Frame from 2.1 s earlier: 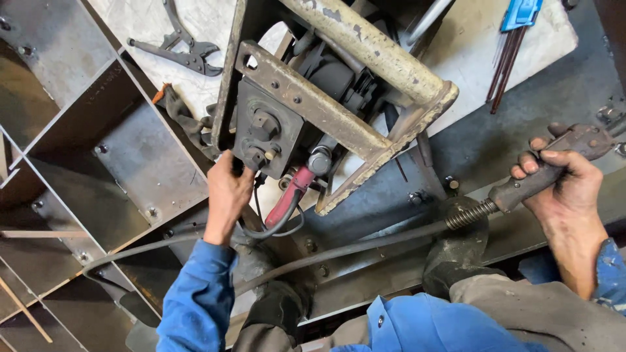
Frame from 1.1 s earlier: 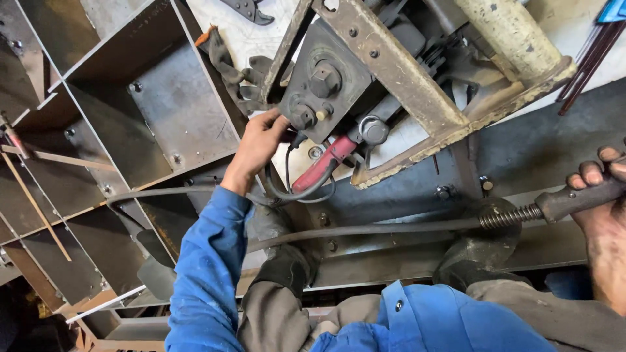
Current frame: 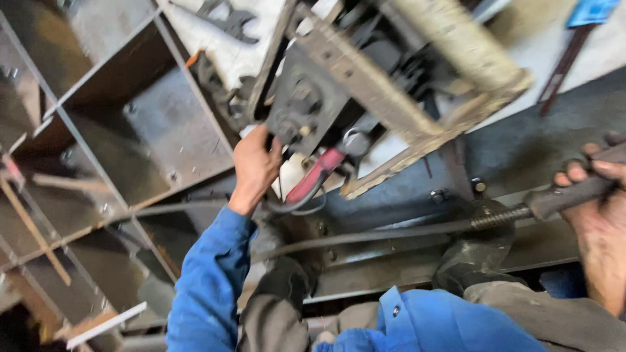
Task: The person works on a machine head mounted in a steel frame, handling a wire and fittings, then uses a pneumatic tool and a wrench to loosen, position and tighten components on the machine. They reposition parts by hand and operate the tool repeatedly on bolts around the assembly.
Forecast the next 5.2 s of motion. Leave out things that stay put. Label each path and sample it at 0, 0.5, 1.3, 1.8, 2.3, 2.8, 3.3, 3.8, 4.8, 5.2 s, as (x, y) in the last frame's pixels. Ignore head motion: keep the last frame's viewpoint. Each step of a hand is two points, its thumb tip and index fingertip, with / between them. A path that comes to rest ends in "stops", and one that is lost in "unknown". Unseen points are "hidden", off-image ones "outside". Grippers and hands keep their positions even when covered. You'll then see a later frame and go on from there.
welding torch with grey handle and cable: (590, 184) (574, 193) (577, 172) (582, 175) (585, 177) (584, 182) (585, 184) (589, 182) (586, 178) (585, 178)
left hand: (280, 137)/(274, 131) (294, 138)/(233, 83) (307, 145)/(264, 91) (307, 143)/(265, 91) (309, 142)/(267, 90) (311, 143)/(266, 83) (311, 142)/(266, 80) (310, 140)/(269, 87) (308, 143)/(266, 92) (307, 144)/(265, 92)
right hand: (597, 171)/(609, 153) (608, 165)/(599, 173) (578, 168)/(588, 143) (578, 167)/(593, 141) (588, 170)/(597, 146) (590, 178)/(602, 154) (590, 178)/(604, 157) (590, 175)/(599, 152) (584, 172)/(593, 146) (584, 173)/(592, 147)

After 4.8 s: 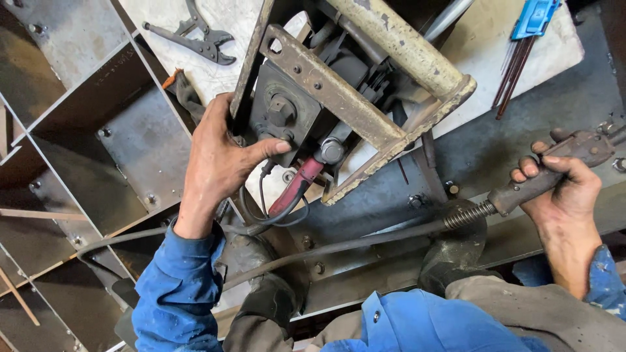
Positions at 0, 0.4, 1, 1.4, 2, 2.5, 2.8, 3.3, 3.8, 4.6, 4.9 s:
welding torch with grey handle and cable: (554, 170) (553, 171) (554, 171) (555, 173) (554, 173) (551, 174) (554, 175) (552, 174) (556, 170) (559, 183) (558, 183)
left hand: (289, 148)/(246, 99) (288, 148)/(244, 99) (287, 150)/(241, 98) (287, 151)/(238, 97) (287, 151)/(238, 98) (288, 152)/(238, 96) (289, 151)/(240, 97) (285, 149)/(243, 99) (289, 149)/(245, 101) (295, 141)/(247, 85) (295, 143)/(245, 83)
right hand: (552, 165)/(557, 141) (552, 166)/(557, 141) (549, 166)/(557, 142) (555, 165)/(558, 143) (555, 166)/(558, 143) (551, 167)/(556, 143) (554, 166)/(558, 145) (550, 164)/(552, 135) (554, 163)/(559, 139) (570, 164)/(578, 168) (569, 168)/(578, 171)

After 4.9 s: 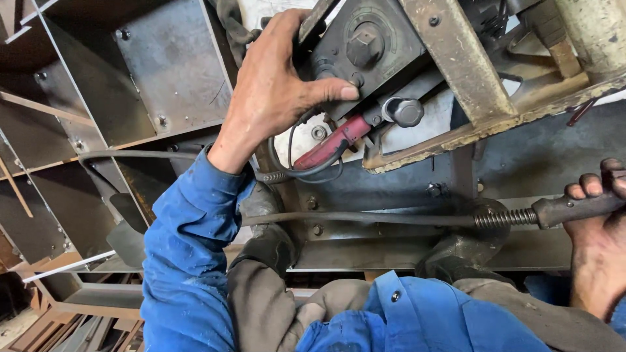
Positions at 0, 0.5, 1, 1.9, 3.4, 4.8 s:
welding torch with grey handle and cable: (592, 203) (617, 198) (611, 195) (601, 200) stops
left hand: (356, 96)/(316, 10) (355, 97)/(316, 15) (354, 101)/(314, 19) (345, 101)/(316, 29) (347, 99)/(313, 29) (346, 102)/(307, 30)
right hand: (610, 191)/(617, 196) (618, 195)/outside (615, 191)/outside (609, 188)/(619, 159) stops

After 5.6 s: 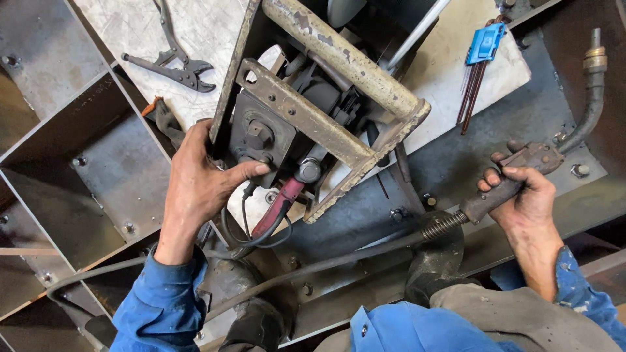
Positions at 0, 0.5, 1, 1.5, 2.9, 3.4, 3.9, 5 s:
left hand: (267, 169)/(224, 125) (263, 173)/(217, 131) (259, 184)/(213, 132) (261, 184)/(214, 134) (260, 178)/(211, 133) (259, 176)/(218, 130) (263, 171)/(223, 129) (262, 171)/(222, 125)
right hand: (513, 171)/(512, 145) (515, 170)/(517, 148) (511, 166)/(517, 145) (514, 167)/(518, 145) (513, 164)/(516, 141) (503, 169)/(502, 144) (507, 175)/(504, 155) (508, 176)/(509, 151)

